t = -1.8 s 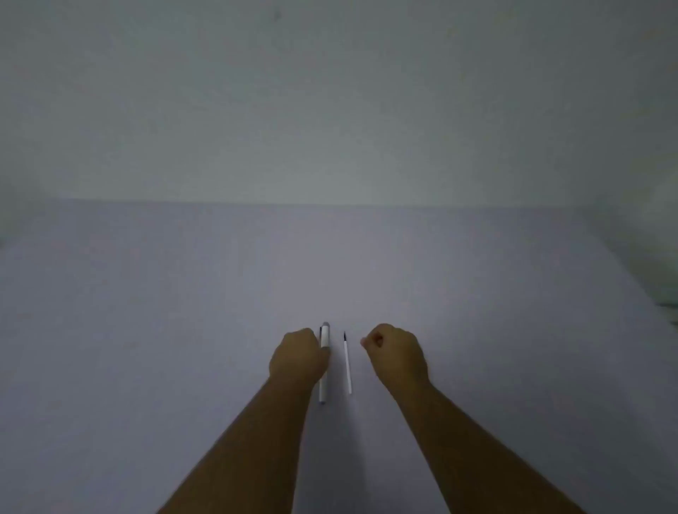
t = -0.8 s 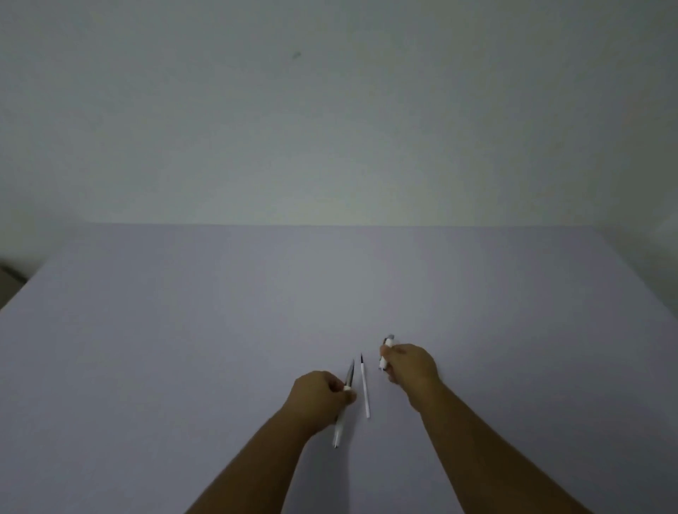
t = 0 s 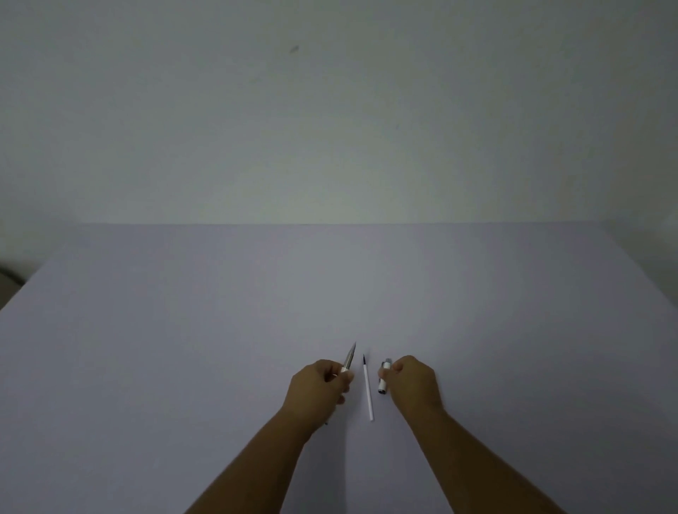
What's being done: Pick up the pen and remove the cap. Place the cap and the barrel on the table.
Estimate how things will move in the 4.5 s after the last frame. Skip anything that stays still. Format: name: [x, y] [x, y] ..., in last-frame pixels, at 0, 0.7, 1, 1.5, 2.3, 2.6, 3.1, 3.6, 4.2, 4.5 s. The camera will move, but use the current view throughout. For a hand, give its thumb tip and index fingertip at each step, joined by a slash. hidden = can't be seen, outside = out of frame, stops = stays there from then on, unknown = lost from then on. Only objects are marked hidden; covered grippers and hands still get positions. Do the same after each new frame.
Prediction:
white pen barrel: [337, 394] [344, 370] [343, 377] [344, 380] [345, 381] [344, 377] [347, 375] [330, 367] [329, 382] [336, 386]
silver pen tip section: [350, 356] [362, 355] [364, 365] [363, 374] [371, 368] [371, 365] [372, 365] [376, 333] [398, 378] [397, 385]
clear refill with dark ink: hidden hidden hidden hidden hidden hidden hidden [353, 353] [340, 350] [349, 348]
left hand: [347, 367]/[347, 373] [344, 361]/[355, 374] [344, 369]/[347, 377] [349, 374]/[346, 394] [351, 374]/[346, 392] [351, 371]/[346, 390] [352, 367]/[347, 386] [344, 356]/[353, 350] [333, 362]/[342, 358] [342, 366]/[351, 357]
right hand: [384, 364]/[391, 376] [355, 353]/[348, 356] [357, 367]/[353, 366] [359, 363]/[361, 372] [360, 370]/[358, 363] [360, 368]/[357, 361] [362, 369]/[358, 356] [373, 332]/[370, 322] [399, 383]/[402, 382] [400, 370]/[404, 372]

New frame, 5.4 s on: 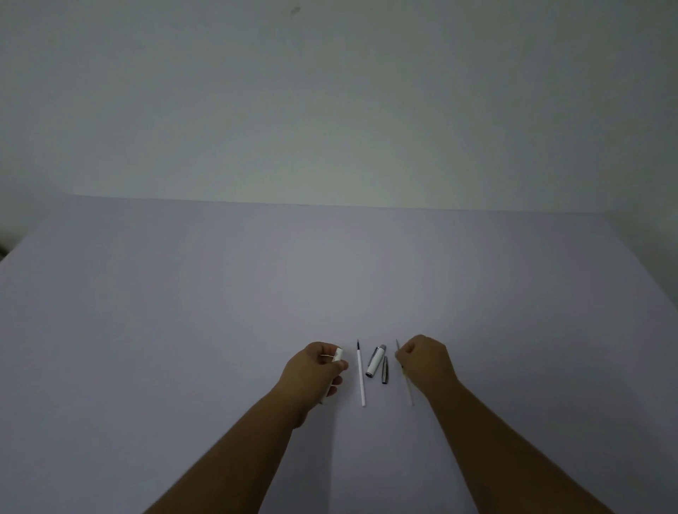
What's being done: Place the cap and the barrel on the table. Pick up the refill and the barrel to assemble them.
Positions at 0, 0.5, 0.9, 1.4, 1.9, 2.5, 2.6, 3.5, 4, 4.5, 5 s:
white pen barrel: [332, 372] [326, 369] [320, 365] [328, 372] [340, 366] [335, 367] [336, 368] [347, 374] [353, 373] [355, 371] [358, 370]
silver pen tip section: [385, 370] [385, 370] [385, 370] [385, 370] [385, 370] [394, 352] [387, 340] [402, 329] [381, 346] [381, 352] [388, 351]
white pen refill: [360, 373] [360, 373] [347, 372] [357, 339] [354, 349] [348, 353] [350, 354] [365, 355] [366, 361] hidden hidden
left hand: [343, 361]/[341, 353] [333, 355]/[335, 350] [325, 363]/[326, 357] [333, 374]/[335, 369] [347, 365]/[351, 354] [342, 368]/[349, 355] [343, 367]/[350, 356] [354, 368]/[360, 357] [360, 368]/[366, 359] [361, 369]/[363, 370] [363, 368]/[364, 365]
right hand: [400, 351]/[405, 364] [363, 340]/[366, 353] [344, 344]/[348, 356] [377, 320]/[370, 329] [368, 340]/[365, 352] [389, 351]/[394, 353] [389, 331]/[385, 340] [404, 328]/[401, 320] [383, 342]/[380, 334] [370, 342]/[373, 356] [376, 337]/[375, 350]

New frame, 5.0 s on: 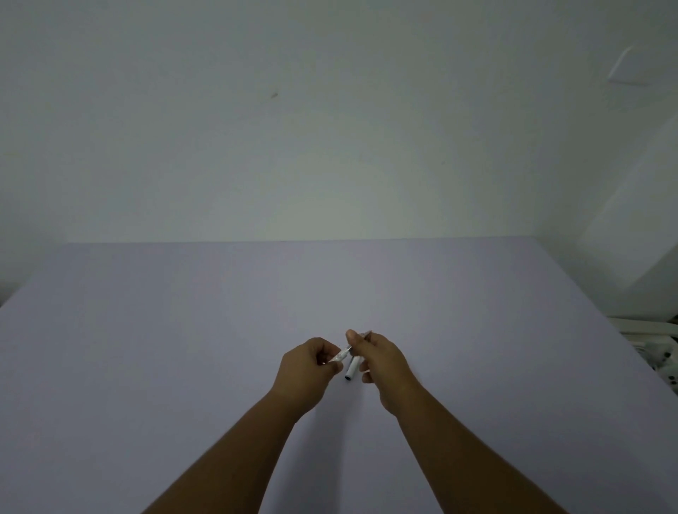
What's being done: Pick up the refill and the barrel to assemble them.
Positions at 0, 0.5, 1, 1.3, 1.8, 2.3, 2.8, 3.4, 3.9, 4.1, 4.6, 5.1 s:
silver pen tip section: [357, 342] [359, 345] [359, 344] [356, 346] [354, 338] [357, 342] [357, 345] [358, 344] [358, 343] [357, 341] [356, 333] [338, 329]
right hand: [347, 331]/[347, 343] [338, 338]/[349, 349] [342, 335]/[348, 344] [345, 335]/[354, 350] [347, 331]/[341, 341] [345, 331]/[346, 345] [347, 335]/[351, 348] [346, 335]/[345, 344] [343, 332]/[348, 351] [346, 338]/[342, 339] [345, 330]/[342, 333] [357, 323]/[351, 328]

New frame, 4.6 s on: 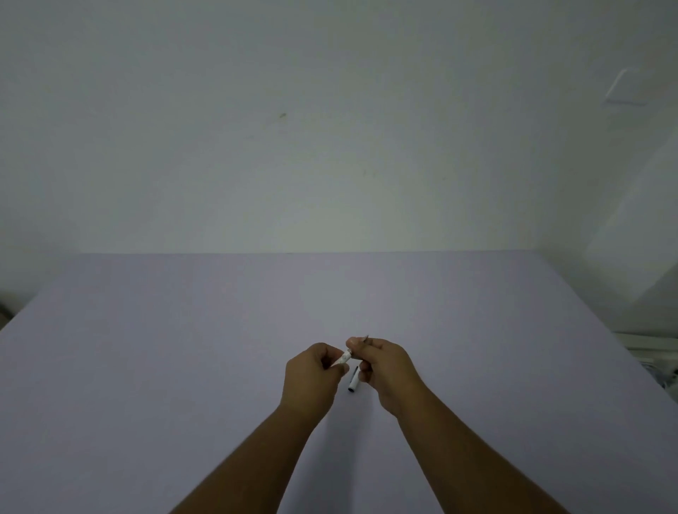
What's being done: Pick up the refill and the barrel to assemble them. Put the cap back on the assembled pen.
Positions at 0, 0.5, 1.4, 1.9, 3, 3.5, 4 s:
white pen barrel: [339, 362] [333, 378] [329, 386] [336, 391] [346, 398] stops
white pen cap with clip: [356, 378] [356, 378] [347, 320] [344, 346] [344, 360] stops
silver pen tip section: [359, 344] [342, 340] [336, 349] hidden hidden hidden hidden
left hand: [343, 362]/[344, 359] [336, 366]/[343, 369] [331, 376]/[338, 377] [339, 380]/[346, 382] [346, 385]/[343, 382] stops
right hand: [348, 341]/[346, 344] [361, 335]/[355, 339] [345, 320]/[342, 322] [338, 347]/[338, 351] [387, 380]/[383, 381] [374, 381]/[372, 381] [370, 385]/[371, 384]

